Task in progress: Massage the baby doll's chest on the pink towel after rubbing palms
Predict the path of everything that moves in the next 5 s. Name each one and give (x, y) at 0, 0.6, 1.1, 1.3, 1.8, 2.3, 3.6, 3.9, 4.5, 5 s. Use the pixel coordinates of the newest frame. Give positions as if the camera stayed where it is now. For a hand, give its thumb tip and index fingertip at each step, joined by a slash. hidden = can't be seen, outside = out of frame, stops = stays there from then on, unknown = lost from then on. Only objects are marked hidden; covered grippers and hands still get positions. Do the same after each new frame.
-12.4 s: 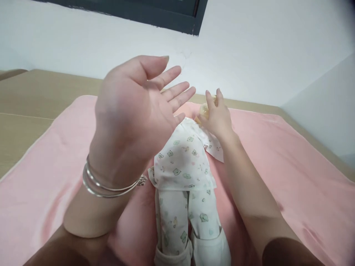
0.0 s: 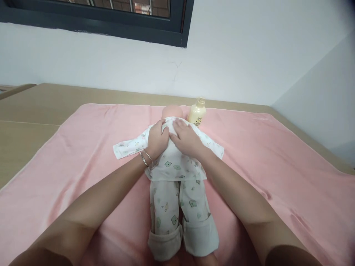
left hand: (165, 127)/(167, 120) (164, 130)/(167, 123) (164, 129)/(168, 124) (165, 129)/(169, 129) (170, 129)/(170, 133) (174, 131)/(169, 132) (170, 131)/(169, 135) (169, 126)/(167, 131) (169, 132)/(168, 133) (170, 132)/(167, 134)
right hand: (171, 133)/(173, 122) (178, 124)/(179, 123) (172, 131)/(170, 122) (176, 128)/(179, 123) (175, 128)/(177, 128) (179, 128)/(178, 128) (177, 132)/(178, 126) (173, 129)/(176, 123) (174, 129)/(177, 128) (176, 131)/(174, 133)

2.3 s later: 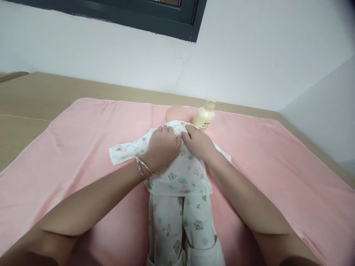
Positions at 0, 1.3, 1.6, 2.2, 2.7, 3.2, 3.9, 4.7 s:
left hand: (179, 136)/(172, 136) (174, 135)/(173, 140) (174, 130)/(171, 134) (173, 136)/(172, 137) (175, 137)/(170, 138) (174, 132)/(171, 137) (177, 139)/(171, 135) (172, 132)/(171, 138)
right hand: (184, 133)/(183, 132) (182, 137)/(183, 130) (179, 134)/(181, 126) (179, 134)/(182, 132) (181, 137)/(179, 138) (182, 137)/(182, 138) (180, 133)/(182, 128) (178, 134)/(181, 125)

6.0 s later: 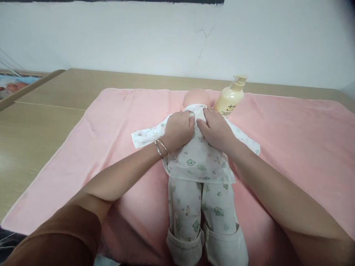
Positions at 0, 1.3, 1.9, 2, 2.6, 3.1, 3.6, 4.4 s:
left hand: (191, 117)/(189, 124) (190, 116)/(189, 123) (190, 117)/(189, 124) (190, 117)/(189, 124) (191, 123)/(192, 127) (194, 123)/(192, 130) (196, 126)/(196, 122) (197, 126)/(196, 117)

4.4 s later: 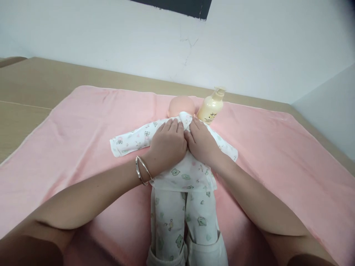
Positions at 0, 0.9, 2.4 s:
left hand: (183, 135)/(182, 125) (181, 129)/(177, 127) (175, 126)/(178, 125)

